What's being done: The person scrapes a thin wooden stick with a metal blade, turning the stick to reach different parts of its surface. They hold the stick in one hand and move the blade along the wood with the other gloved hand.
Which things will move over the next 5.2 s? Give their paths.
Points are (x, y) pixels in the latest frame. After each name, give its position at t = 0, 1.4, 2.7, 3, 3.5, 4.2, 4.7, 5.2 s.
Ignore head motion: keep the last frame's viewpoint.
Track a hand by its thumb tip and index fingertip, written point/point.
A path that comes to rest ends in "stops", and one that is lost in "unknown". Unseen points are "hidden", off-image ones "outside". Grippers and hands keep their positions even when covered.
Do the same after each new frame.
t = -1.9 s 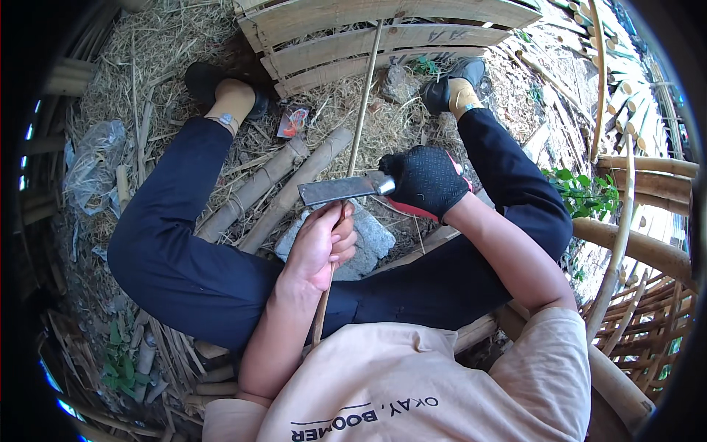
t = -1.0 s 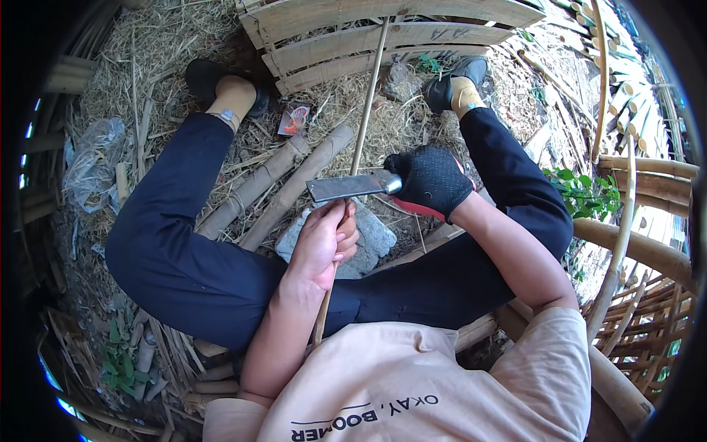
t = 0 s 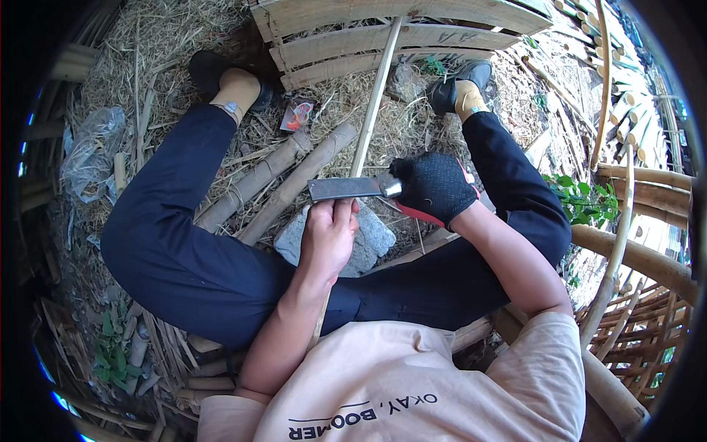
metal blade knife: (362, 187) (411, 110) (385, 155) (363, 182) (369, 175) (371, 167) (415, 106) (376, 153)
right hand: (396, 188)/(403, 179) (425, 131)/(429, 129) (405, 167)/(411, 160) (398, 191)/(400, 182) (407, 172)/(405, 161) (404, 177)/(406, 170) (432, 128)/(439, 127) (411, 160)/(413, 153)

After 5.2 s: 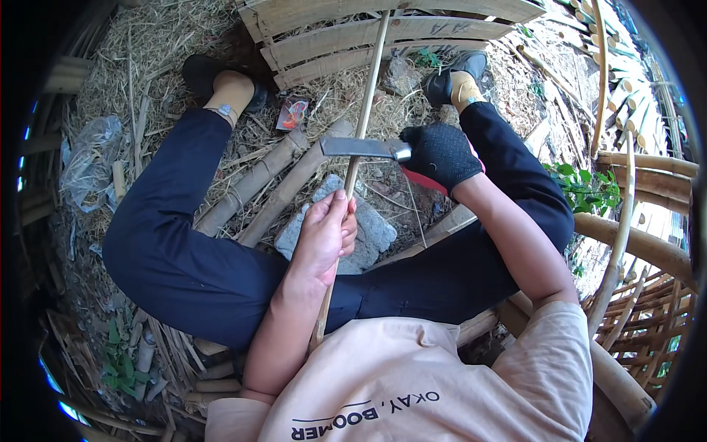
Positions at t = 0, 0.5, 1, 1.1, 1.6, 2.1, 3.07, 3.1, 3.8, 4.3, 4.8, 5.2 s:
metal blade knife: (373, 148) (383, 142) (363, 168) (364, 167) (383, 145) (377, 129) (371, 153) (372, 153) (371, 159) (422, 92) (380, 163) (395, 117)
right hand: (409, 153)/(410, 146) (403, 156)/(412, 150) (402, 175)/(403, 164) (402, 172)/(402, 161) (405, 156)/(410, 148) (409, 141)/(412, 136) (404, 159)/(406, 153) (406, 156)/(408, 151) (399, 168)/(405, 158) (437, 115)/(447, 114) (404, 171)/(406, 158) (415, 138)/(423, 133)

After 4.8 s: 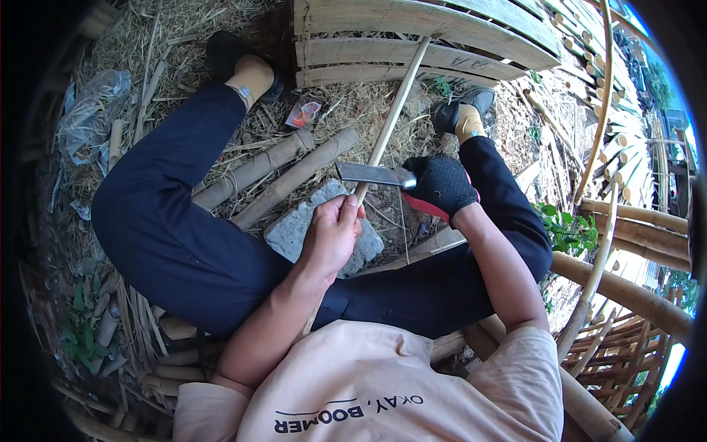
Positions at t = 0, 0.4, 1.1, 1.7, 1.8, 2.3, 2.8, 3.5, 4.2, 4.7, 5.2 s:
metal blade knife: (382, 176) (404, 136) (379, 179) (412, 141) (391, 164) (382, 162) (410, 131) (409, 129) (391, 152) (415, 124) (379, 159)
right hand: (404, 188)/(407, 175) (419, 159)/(425, 155) (405, 185)/(410, 178) (425, 161)/(431, 153) (409, 177)/(414, 167) (408, 173)/(411, 165) (422, 152)/(430, 150) (421, 151)/(427, 149) (411, 167)/(413, 160) (430, 143)/(437, 139) (409, 166)/(410, 156)

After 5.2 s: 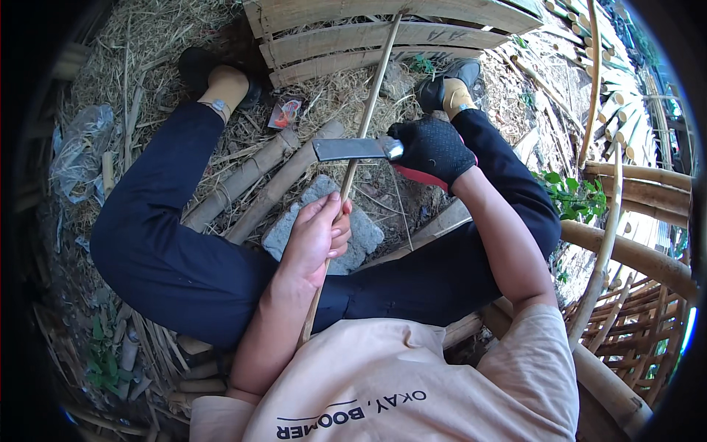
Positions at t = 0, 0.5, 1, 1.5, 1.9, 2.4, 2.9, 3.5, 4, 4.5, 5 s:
thin wooden stick: (348, 179) (346, 174) (344, 171) (343, 169) (340, 169) (335, 180) (326, 189) (332, 190) (335, 171) (331, 174) (330, 167)
metal blade knife: (365, 148) (390, 97) (424, 76) (398, 73) (408, 77) (461, 123) (403, 101) (340, 179) (338, 183) (360, 128) (338, 179)
right hand: (396, 150)/(396, 140) (405, 121)/(415, 116) (417, 106)/(431, 110) (400, 104)/(412, 99) (404, 114)/(409, 122) (467, 107)/(440, 119) (420, 157)/(402, 156) (376, 193)/(388, 179) (378, 189)/(383, 177) (404, 141)/(403, 139) (383, 174)/(386, 166)

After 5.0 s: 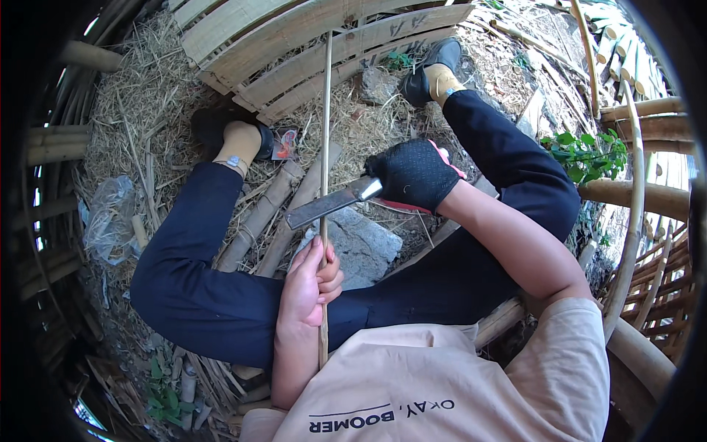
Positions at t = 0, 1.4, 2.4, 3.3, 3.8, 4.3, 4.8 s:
metal blade knife: (339, 200) (368, 129) (361, 157) (350, 194) (380, 126) (348, 187) (381, 130)
right hand: (381, 184)/(383, 176) (401, 143)/(404, 136) (402, 152)/(403, 148) (384, 190)/(386, 177) (402, 144)/(411, 139) (394, 177)/(391, 170) (419, 135)/(419, 132)

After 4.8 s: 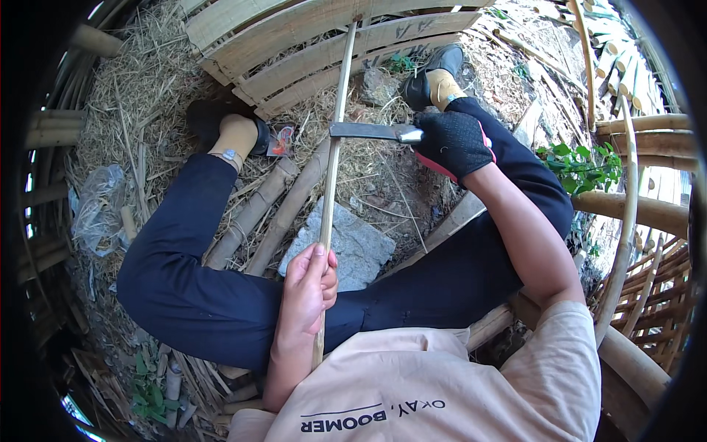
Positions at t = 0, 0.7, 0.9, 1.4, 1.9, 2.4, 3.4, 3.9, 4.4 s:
metal blade knife: (381, 131) (360, 157) (380, 126) (353, 184) (359, 171) (361, 160) (348, 193) (342, 210) (377, 124)
right hand: (420, 139)/(420, 136) (401, 163)/(403, 157) (413, 140)/(415, 135) (390, 182)/(391, 172) (393, 163)/(394, 155) (393, 164)/(397, 156) (385, 189)/(390, 179) (379, 208)/(384, 194) (406, 143)/(407, 138)

